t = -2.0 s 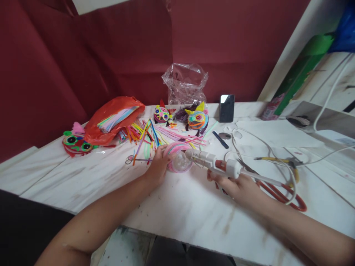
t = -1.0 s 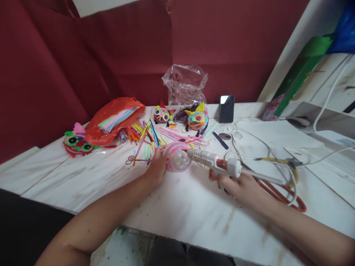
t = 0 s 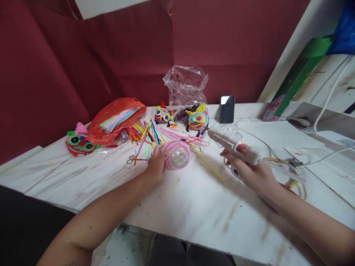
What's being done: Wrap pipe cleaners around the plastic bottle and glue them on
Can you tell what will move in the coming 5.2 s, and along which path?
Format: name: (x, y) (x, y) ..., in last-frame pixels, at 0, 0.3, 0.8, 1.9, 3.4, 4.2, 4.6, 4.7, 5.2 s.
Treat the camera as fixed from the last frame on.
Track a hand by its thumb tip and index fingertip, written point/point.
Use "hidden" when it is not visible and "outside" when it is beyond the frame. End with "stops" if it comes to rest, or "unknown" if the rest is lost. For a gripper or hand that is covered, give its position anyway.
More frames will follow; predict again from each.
clear plastic bottle wrapped in pink pipe cleaners: (177, 155) (176, 155) (175, 152) (179, 157) (179, 160) (187, 170) (192, 188) (192, 189) (188, 186)
white hot glue gun: (236, 148) (241, 142) (235, 152) (235, 165) stops
left hand: (172, 151)/(167, 146) (171, 151)/(167, 146) (167, 144)/(171, 144) (177, 155)/(168, 145) (179, 161)/(171, 148) (187, 175)/(179, 154) (193, 209)/(193, 169) (194, 213)/(195, 173) (191, 210)/(189, 169)
right hand: (228, 155)/(226, 156) (241, 147)/(243, 150) (237, 153)/(243, 152) (191, 151)/(193, 146) (193, 161)/(188, 162) (205, 141)/(208, 148) (222, 128)/(224, 140) (221, 128)/(222, 138) (175, 133)/(175, 134)

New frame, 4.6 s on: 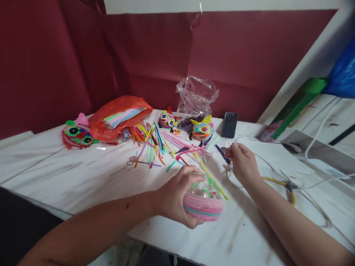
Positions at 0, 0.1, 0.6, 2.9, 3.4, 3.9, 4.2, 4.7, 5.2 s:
clear plastic bottle wrapped in pink pipe cleaners: (203, 199) (204, 201) (200, 197) (181, 161) (186, 167) stops
long pink pipe cleaner: hidden hidden hidden (225, 154) (223, 168) (206, 167) (206, 167) (240, 191) (238, 190)
left hand: (201, 223)/(207, 180) (202, 227)/(212, 184) (200, 224)/(205, 180) (176, 153)/(172, 148) (185, 163)/(179, 151) (188, 169)/(181, 153) stops
right hand: (232, 142)/(232, 153) (230, 141)/(229, 152) (179, 139)/(179, 140) (206, 135)/(200, 137) (204, 167)/(197, 166) (205, 171)/(197, 172) (204, 172)/(197, 174) (200, 173)/(196, 173) (198, 173)/(199, 177)

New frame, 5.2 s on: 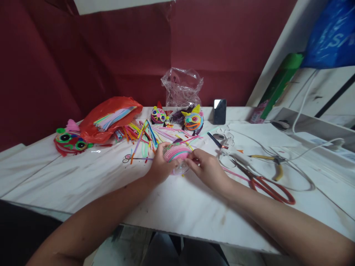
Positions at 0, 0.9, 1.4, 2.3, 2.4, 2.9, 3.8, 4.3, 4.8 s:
clear plastic bottle wrapped in pink pipe cleaners: (177, 157) (178, 159) (180, 160) (178, 158) (179, 158) (177, 156) (171, 149) (168, 147) (165, 145)
long pink pipe cleaner: (225, 169) (226, 169) (226, 168) (192, 153) (192, 153) (202, 150) (213, 128) (210, 114) (196, 84)
left hand: (179, 160)/(170, 145) (179, 157)/(172, 146) (178, 154)/(173, 146) (179, 157)/(171, 145) (180, 157)/(171, 145) (171, 146)/(169, 145) (162, 140)/(172, 138) (157, 139)/(167, 135) (157, 136)/(165, 132)
right hand: (188, 160)/(189, 163) (189, 160)/(191, 163) (189, 159)/(191, 162) (190, 156)/(190, 159) (190, 157)/(190, 160) (197, 147)/(194, 145) (189, 159)/(181, 153) (197, 147)/(198, 152) (235, 116)/(227, 125)

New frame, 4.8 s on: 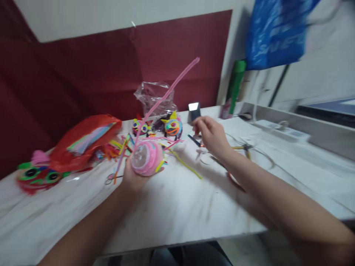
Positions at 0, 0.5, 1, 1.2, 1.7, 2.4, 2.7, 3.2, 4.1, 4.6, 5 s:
white hot glue gun: (204, 151) (209, 147) (216, 130) (199, 147) (187, 166) (188, 168) (188, 166) (188, 166) (190, 165) (193, 164) (211, 142)
long pink pipe cleaner: (164, 98) (156, 106) (166, 106) (160, 99) (176, 111) (178, 111) (174, 109) (175, 108) (178, 111) (172, 108) (173, 121)
left hand: (136, 151)/(145, 145) (135, 151)/(143, 144) (134, 153)/(145, 147) (134, 152)/(147, 148) (137, 154)/(152, 150) (139, 153)/(154, 151) (140, 153)/(154, 152) (140, 154)/(155, 152) (141, 154)/(155, 153) (140, 152)/(153, 151) (140, 152)/(149, 148)
right hand: (199, 121)/(196, 129) (211, 152)/(214, 151) (213, 137)/(209, 140) (196, 158)/(189, 161) (187, 176)/(182, 178) (189, 177)/(190, 183) (188, 176)/(191, 182) (190, 177)/(191, 182) (191, 176)/(193, 182) (194, 173)/(191, 179) (211, 146)/(215, 147)

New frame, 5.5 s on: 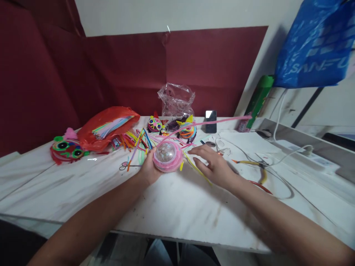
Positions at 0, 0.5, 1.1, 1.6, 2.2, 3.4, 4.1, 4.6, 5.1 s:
clear plastic bottle wrapped in pink pipe cleaners: (168, 156) (168, 157) (169, 158) (170, 159) (168, 157) (173, 164) (168, 157) (168, 159) (170, 161)
long pink pipe cleaner: (202, 123) (202, 128) (196, 134) (198, 135) (200, 119) (219, 151) (193, 120) (199, 131) (209, 147)
left hand: (158, 147)/(168, 145) (159, 148)/(168, 147) (160, 150)/(169, 147) (161, 149)/(168, 148) (159, 148)/(168, 148) (166, 153)/(173, 151) (158, 148)/(167, 148) (160, 150)/(170, 150) (163, 151)/(168, 149)
right hand: (196, 158)/(187, 155) (185, 165)/(175, 159) (182, 167)/(177, 162) (186, 165)/(180, 158) (189, 155)/(191, 161) (186, 159)/(188, 158) (190, 158)/(189, 160) (187, 170)/(176, 161) (189, 166)/(179, 160)

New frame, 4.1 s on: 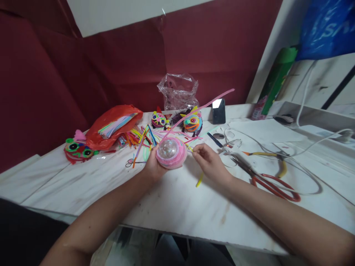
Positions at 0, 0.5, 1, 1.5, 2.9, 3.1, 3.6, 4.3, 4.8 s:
clear plastic bottle wrapped in pink pipe cleaners: (171, 152) (171, 154) (173, 156) (170, 153) (173, 157) (173, 157) (175, 157) stops
long pink pipe cleaner: (195, 111) (203, 123) (214, 140) (201, 142) (214, 153) (213, 153) (214, 152) (211, 151) (221, 156)
left hand: (160, 144)/(170, 143) (163, 146)/(173, 145) (166, 147)/(171, 144) (164, 149)/(160, 143) (171, 155)/(165, 144) (170, 155)/(165, 144) (172, 156)/(167, 146) (171, 154)/(166, 145) (175, 157)/(168, 145)
right hand: (192, 152)/(192, 155) (190, 165)/(178, 156) (192, 162)/(182, 155) (197, 146)/(200, 159) (191, 169)/(194, 179) (188, 170)/(194, 180) (186, 176)/(191, 185) (182, 184)/(191, 194) (192, 161)/(189, 158)

